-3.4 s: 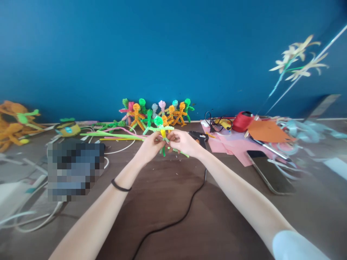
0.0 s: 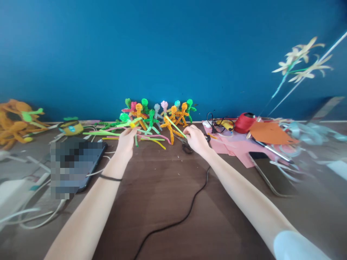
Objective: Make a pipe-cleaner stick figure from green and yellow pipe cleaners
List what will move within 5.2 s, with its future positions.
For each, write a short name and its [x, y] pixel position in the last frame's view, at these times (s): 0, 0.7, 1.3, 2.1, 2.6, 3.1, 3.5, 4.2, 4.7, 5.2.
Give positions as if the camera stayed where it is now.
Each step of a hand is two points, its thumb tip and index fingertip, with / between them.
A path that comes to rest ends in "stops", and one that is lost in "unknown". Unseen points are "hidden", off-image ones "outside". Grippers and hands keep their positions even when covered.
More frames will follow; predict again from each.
green and yellow pipe-cleaner figure: [132, 126] [140, 129] [138, 129] [140, 130] [149, 131] [165, 136] [166, 133] [167, 132] [165, 130] [158, 130]
pink pipe cleaner: [153, 136] [161, 130] [169, 102] [183, 167] [195, 150] [173, 141] hidden hidden hidden [198, 150]
left hand: [138, 129]/[140, 129] [147, 136]/[146, 132] [146, 136]/[143, 131] [145, 137]/[146, 133] [153, 136]/[154, 135] [166, 144]/[165, 141] [167, 139]/[165, 141] [169, 138]/[167, 142] [171, 137]/[167, 139] [165, 135]/[163, 135]
right hand: [187, 135]/[182, 135] [178, 136]/[171, 133] [198, 125]/[195, 124] [186, 154]/[181, 152] [172, 168]/[172, 169] [170, 141]/[169, 143] [170, 140]/[166, 137] [172, 137]/[171, 139] [170, 137]/[167, 140] [170, 143]/[164, 137]

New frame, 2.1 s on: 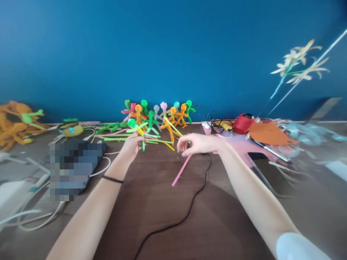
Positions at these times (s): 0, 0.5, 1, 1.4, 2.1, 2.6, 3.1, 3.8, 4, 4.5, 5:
green and yellow pipe-cleaner figure: [140, 131] [148, 132] [165, 137] [165, 135] [166, 133] [165, 131] [158, 131] [159, 133] [161, 134] stops
pink pipe cleaner: [183, 168] [194, 151] [172, 142] hidden hidden hidden [197, 151] [209, 163] [218, 168] [169, 138] [169, 138]
left hand: [145, 138]/[146, 134] [152, 137]/[154, 136] [165, 145]/[164, 142] [166, 140]/[164, 142] [168, 139]/[166, 143] [170, 138]/[166, 140] [165, 136]/[162, 136] [165, 139]/[159, 140] [164, 141]/[159, 141] [168, 142]/[159, 141] [169, 141]/[166, 138]
right hand: [186, 155]/[180, 153] [172, 169]/[171, 170] [170, 142]/[169, 144] [170, 141]/[165, 138] [171, 138]/[171, 140] [169, 138]/[166, 141] [169, 144]/[164, 138] [169, 146]/[164, 142] [169, 145]/[164, 145] [169, 140]/[165, 143] [172, 136]/[170, 138]

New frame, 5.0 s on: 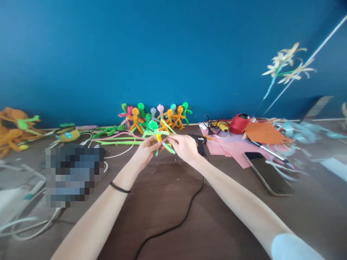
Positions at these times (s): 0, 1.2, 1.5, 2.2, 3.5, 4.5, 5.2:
pink pipe cleaner: [165, 141] [208, 170] [164, 142] hidden [195, 164] [159, 153] [195, 164]
right hand: [168, 139]/[166, 141] [156, 155]/[159, 160] [165, 143]/[166, 149] [162, 143]/[161, 151] [168, 139]/[168, 144] [159, 153]/[157, 163] [168, 140]/[169, 145]

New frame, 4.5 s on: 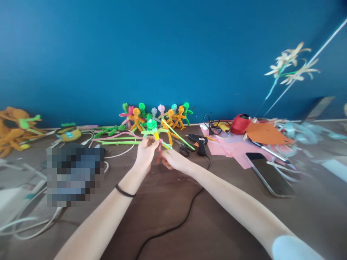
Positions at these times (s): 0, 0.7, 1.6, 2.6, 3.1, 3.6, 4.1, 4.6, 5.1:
pink pipe cleaner: [160, 153] [196, 165] [194, 167] [160, 142] [162, 142] [196, 165] [199, 162] [160, 138] [160, 142]
right hand: [160, 153]/[158, 163] [169, 140]/[171, 146] [167, 139]/[172, 147] [160, 150]/[160, 157] [166, 142]/[167, 150] [170, 135]/[174, 142] [170, 136]/[168, 141] [163, 143]/[163, 151] [163, 146]/[165, 154]

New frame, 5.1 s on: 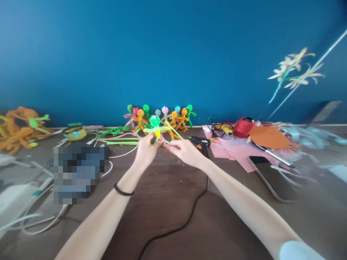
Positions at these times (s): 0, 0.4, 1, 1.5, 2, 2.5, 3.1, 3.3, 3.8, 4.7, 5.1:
left hand: [163, 140]/[163, 142] [170, 143]/[168, 143] [165, 137]/[162, 138] [166, 141]/[163, 142] [169, 139]/[166, 139] [167, 139]/[164, 138] [164, 141]/[161, 143] [168, 141]/[166, 141] [167, 137]/[162, 136] [169, 143]/[167, 143] [169, 143]/[167, 141]
right hand: [168, 147]/[169, 155] [173, 138]/[175, 146] [165, 148]/[165, 156] [172, 141]/[173, 150] [174, 138]/[175, 145] [167, 145]/[165, 153] [170, 144]/[170, 151] [174, 140]/[174, 147] [167, 144]/[164, 153] [172, 143]/[174, 145] [173, 142]/[175, 145]

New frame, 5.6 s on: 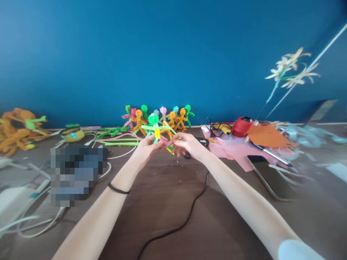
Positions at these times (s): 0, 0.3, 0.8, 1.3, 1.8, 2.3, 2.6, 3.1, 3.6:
pink pipe cleaner: [167, 143] [194, 164] [193, 164] [199, 166] [165, 147] [166, 146] [162, 144] [161, 143] [166, 146]
left hand: [166, 141]/[166, 141] [164, 141]/[165, 141] [160, 138]/[165, 143] [166, 146]/[166, 150] [166, 147]/[165, 150] [167, 145]/[166, 148] [164, 142]/[163, 144] [161, 140]/[160, 141] [166, 146]/[165, 148]
right hand: [172, 142]/[173, 144] [170, 143]/[171, 144] [169, 145]/[169, 146] [168, 146]/[169, 149] [170, 145]/[170, 148] [171, 145]/[171, 149] [166, 148]/[163, 153] [164, 154]/[167, 159] [172, 143]/[173, 149]

